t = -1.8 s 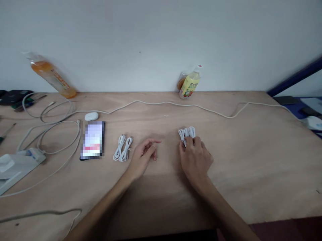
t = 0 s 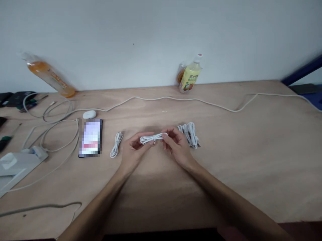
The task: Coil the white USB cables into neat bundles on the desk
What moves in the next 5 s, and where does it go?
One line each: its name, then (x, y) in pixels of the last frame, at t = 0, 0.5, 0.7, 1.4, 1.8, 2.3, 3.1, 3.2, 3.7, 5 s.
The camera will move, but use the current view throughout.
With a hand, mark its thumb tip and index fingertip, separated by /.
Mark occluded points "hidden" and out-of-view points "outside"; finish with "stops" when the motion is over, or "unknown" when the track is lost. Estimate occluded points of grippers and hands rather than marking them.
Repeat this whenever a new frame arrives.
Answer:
coiled white USB cable: (153, 139) (159, 141) (160, 143) (160, 147) (152, 141) (153, 141) (155, 143) (155, 144) (157, 146) (150, 141)
thin white twist tie: hidden hidden hidden hidden (157, 143) (158, 144) (159, 143) (160, 144) (162, 148) (156, 143)
left hand: (157, 141)/(153, 135) (157, 141)/(157, 140) (159, 144)/(159, 143) (162, 155)/(161, 149) (157, 148)/(153, 141) (154, 147)/(153, 142) (157, 149)/(155, 143) (157, 150)/(155, 144) (159, 151)/(157, 145) (154, 145)/(152, 140)
right hand: (160, 133)/(162, 135) (161, 139)/(164, 138) (162, 139)/(164, 139) (161, 141)/(158, 137) (159, 142)/(157, 145) (156, 145)/(156, 144) (159, 142)/(160, 148) (158, 142)/(160, 148) (156, 144)/(164, 151) (154, 145)/(157, 146)

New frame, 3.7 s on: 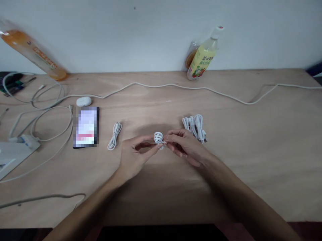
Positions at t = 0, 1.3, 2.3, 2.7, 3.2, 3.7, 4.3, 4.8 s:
coiled white USB cable: (159, 139) (152, 134) (155, 135) (157, 137) (160, 140) (155, 137) stops
thin white twist tie: (165, 142) (158, 137) hidden hidden hidden (160, 137) stops
left hand: (162, 145)/(160, 139) (156, 139)/(153, 133) (156, 140)/(156, 133) (156, 141)/(157, 136) (159, 144)/(160, 140) (160, 140)/(157, 137) stops
right hand: (158, 138)/(167, 146) (156, 139)/(159, 140) (162, 138)/(158, 138) (162, 136)/(159, 140) (161, 140)/(163, 144) (160, 139)/(157, 138) (163, 137)/(159, 140) (163, 137)/(160, 140)

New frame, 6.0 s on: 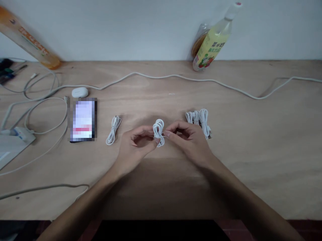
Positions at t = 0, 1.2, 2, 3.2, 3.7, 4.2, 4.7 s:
coiled white USB cable: (159, 133) (138, 133) (139, 132) (137, 130) (141, 132) stops
thin white twist tie: (164, 135) (164, 125) (161, 133) (157, 135) (159, 137) (160, 136) (158, 132)
left hand: (162, 140)/(160, 135) (156, 132)/(157, 131) (156, 130)/(154, 134) (157, 133)/(148, 137) (159, 133)/(153, 138) stops
right hand: (162, 133)/(163, 136) (163, 127)/(169, 133) (161, 135)/(167, 141) (162, 130)/(165, 137) (164, 130)/(167, 138) (164, 133)/(163, 139) (161, 135)/(160, 139)

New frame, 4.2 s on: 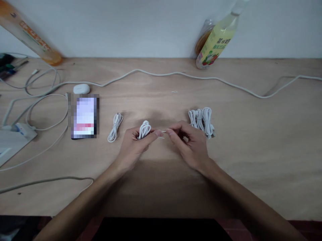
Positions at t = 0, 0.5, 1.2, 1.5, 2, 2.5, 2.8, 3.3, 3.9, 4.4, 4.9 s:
thin white twist tie: (163, 133) (161, 129) (161, 130) (161, 129) (160, 128) (159, 128) (158, 129) (158, 128) (158, 129) (160, 127) (161, 127)
right hand: (167, 131)/(166, 137) (164, 133)/(162, 137) (164, 134)/(159, 135) (165, 134)/(157, 135) (164, 132)/(157, 133) (164, 133)/(156, 132) (167, 134)/(156, 135) (168, 133)/(155, 132) (165, 133)/(156, 130) (165, 132)/(161, 132) (163, 131)/(160, 131)

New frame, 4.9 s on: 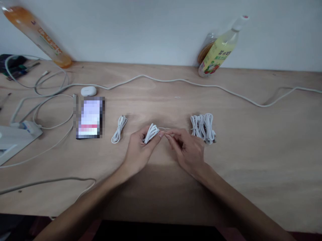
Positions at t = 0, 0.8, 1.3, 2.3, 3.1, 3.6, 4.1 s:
coiled white USB cable: (151, 133) (149, 133) (148, 133) hidden (158, 145) (155, 141) (166, 138)
right hand: (167, 134)/(164, 134) (167, 134)/(165, 136) (167, 133)/(166, 136) (168, 130)/(164, 132) (165, 145)/(158, 138) (159, 145)/(157, 139) (172, 131)/(167, 136)

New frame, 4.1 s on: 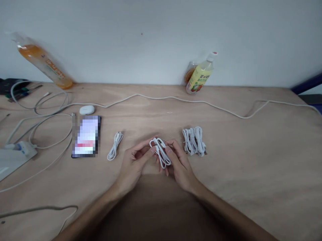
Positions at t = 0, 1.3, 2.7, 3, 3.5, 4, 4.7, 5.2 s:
coiled white USB cable: (160, 153) (160, 149) (159, 146) (160, 149) stops
left hand: (158, 147)/(159, 138) (160, 150)/(158, 148) (159, 145)/(160, 145) (163, 147)/(160, 151) (163, 150)/(159, 151) (166, 152)/(161, 157) (164, 150)/(162, 153) (163, 149)/(163, 149)
right hand: (165, 146)/(161, 150) (162, 148)/(160, 155) (163, 146)/(156, 154) (164, 144)/(163, 159) (161, 147)/(159, 161) (155, 155)/(155, 168) (159, 150)/(159, 166) (160, 149)/(161, 163)

